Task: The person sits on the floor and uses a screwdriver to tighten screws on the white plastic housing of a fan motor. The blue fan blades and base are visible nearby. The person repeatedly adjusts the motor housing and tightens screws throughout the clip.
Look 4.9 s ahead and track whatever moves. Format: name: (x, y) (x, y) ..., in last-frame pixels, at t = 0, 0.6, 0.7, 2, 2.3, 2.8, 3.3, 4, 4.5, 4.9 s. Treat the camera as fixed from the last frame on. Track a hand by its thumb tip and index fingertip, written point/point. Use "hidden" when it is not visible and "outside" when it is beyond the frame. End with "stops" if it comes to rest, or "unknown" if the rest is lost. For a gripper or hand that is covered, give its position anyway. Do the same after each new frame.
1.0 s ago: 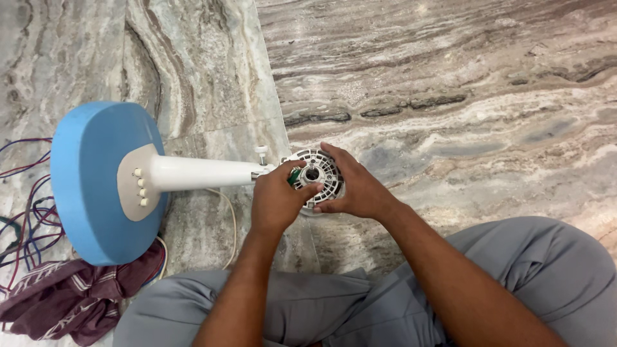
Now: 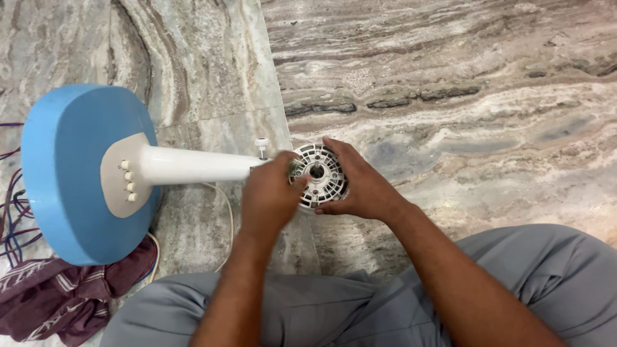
green-handled screwdriver: (292, 171) (274, 156) (277, 156) (279, 160) (287, 162) (291, 164) (309, 179) (318, 172) (324, 174) (316, 166)
left hand: (308, 175)/(296, 163) (297, 158)/(284, 157) (298, 159)/(284, 158) (297, 164)/(285, 137) (302, 170)/(296, 144) (303, 171)/(301, 142) (326, 178)/(310, 160) (335, 176)/(321, 162) (333, 177)/(337, 149) (336, 167)/(322, 156)

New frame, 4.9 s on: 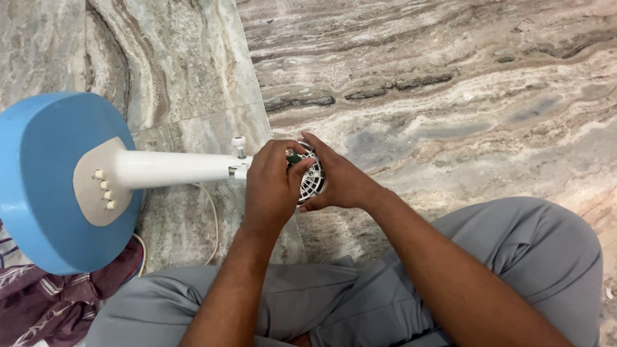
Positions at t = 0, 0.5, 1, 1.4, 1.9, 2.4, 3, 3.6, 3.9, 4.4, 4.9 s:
green-handled screwdriver: (294, 158) (257, 162) (256, 147) (274, 144) (272, 142) (286, 139) (289, 134) (293, 139) (279, 137) (230, 157) (270, 204)
left hand: (314, 158)/(299, 148) (270, 159)/(255, 141) (270, 145)/(247, 124) (285, 146)/(270, 129) (285, 144)/(272, 129) (297, 144)/(289, 124) (301, 140)/(295, 116) (305, 145)/(300, 115) (289, 141)/(280, 110) (238, 155)/(212, 129) (274, 207)/(263, 164)

